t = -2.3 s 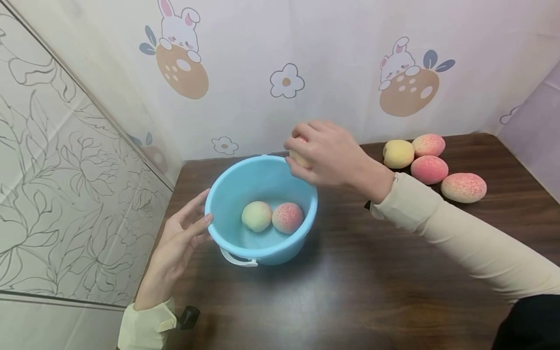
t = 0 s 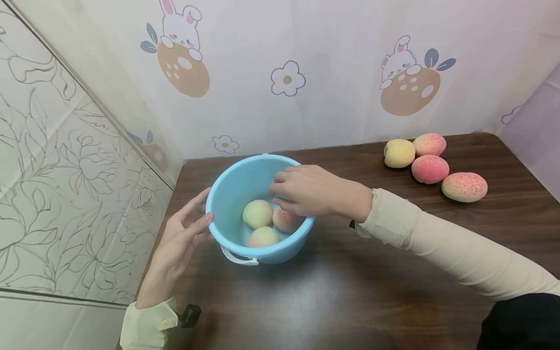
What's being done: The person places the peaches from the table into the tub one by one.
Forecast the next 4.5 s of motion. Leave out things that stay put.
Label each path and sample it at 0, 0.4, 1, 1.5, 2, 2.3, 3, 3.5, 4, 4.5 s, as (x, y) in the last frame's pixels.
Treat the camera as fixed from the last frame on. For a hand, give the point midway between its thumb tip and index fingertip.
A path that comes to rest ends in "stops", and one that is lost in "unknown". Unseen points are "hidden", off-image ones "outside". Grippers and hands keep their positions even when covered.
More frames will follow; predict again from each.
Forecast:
right hand: (286, 200) (286, 193) (287, 178) (298, 160) (316, 146) (330, 143) (355, 139) (370, 139) (385, 140) (396, 143)

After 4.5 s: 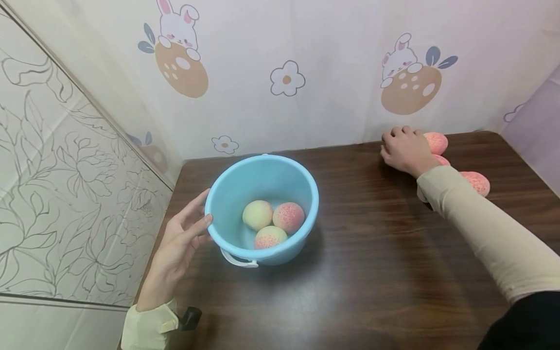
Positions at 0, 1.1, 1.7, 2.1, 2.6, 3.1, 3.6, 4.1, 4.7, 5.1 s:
yellow peach: hidden hidden hidden hidden (369, 153) (355, 147) (336, 144) (317, 150) (303, 157) (292, 167)
right hand: (397, 143) (378, 157) (378, 160) (377, 157) (369, 149) (354, 142) (336, 140) (315, 145) (300, 152) (289, 161)

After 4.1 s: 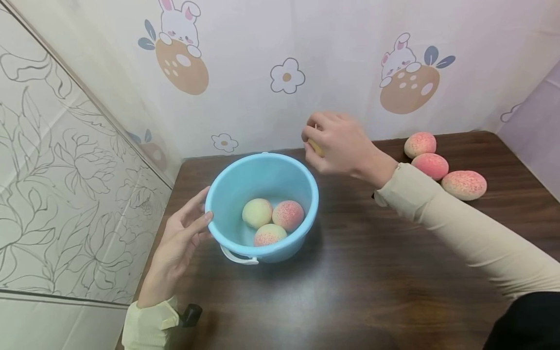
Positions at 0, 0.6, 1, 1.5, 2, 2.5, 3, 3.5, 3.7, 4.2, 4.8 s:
yellow peach: (318, 147) (304, 154) (292, 163) (279, 177) (274, 189) (279, 198) (271, 192) stops
right hand: (315, 143) (300, 149) (290, 158) (279, 174) (274, 188) (280, 195) (283, 186) (289, 174) (293, 166) (312, 157) (348, 161)

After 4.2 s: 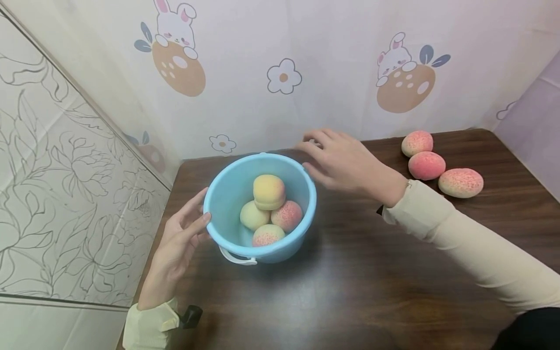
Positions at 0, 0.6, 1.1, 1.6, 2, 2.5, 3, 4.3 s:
deep pink and green peach: (426, 165) (426, 165) (426, 165) (422, 165) (420, 164) (420, 166) (415, 170) (385, 157)
right hand: (309, 157) (345, 160) (379, 162) (404, 163) (419, 162) (420, 165) (416, 170) (391, 165)

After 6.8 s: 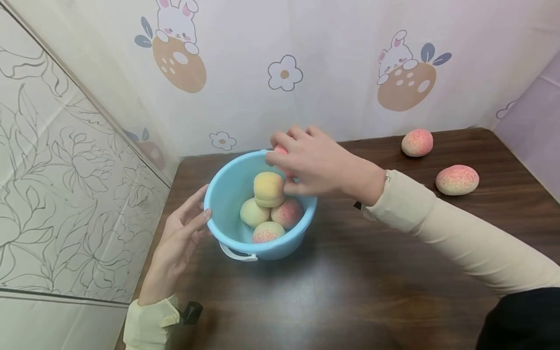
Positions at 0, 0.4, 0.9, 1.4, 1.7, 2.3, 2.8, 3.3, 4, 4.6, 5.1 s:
deep pink and green peach: (285, 158) (276, 178) (277, 194) (278, 204) (281, 215) (284, 223) stops
right hand: (291, 171) (280, 188) (282, 203) (279, 214) (280, 212) (284, 205) (285, 182) (296, 158) (324, 140) (362, 131) (385, 133)

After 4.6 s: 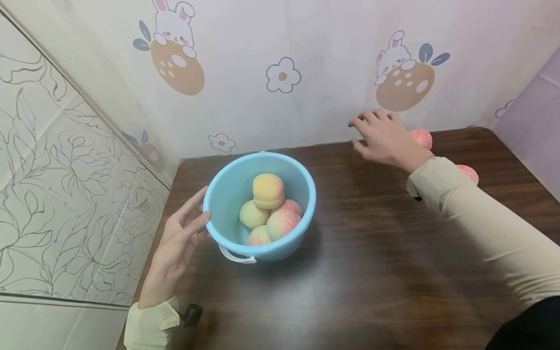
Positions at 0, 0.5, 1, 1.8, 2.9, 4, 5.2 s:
cream peach with pink blush: (420, 140) hidden hidden hidden hidden (369, 146) (340, 155)
right hand: (361, 132) (384, 133) (400, 131) (416, 133) (412, 142) (372, 147) (344, 151)

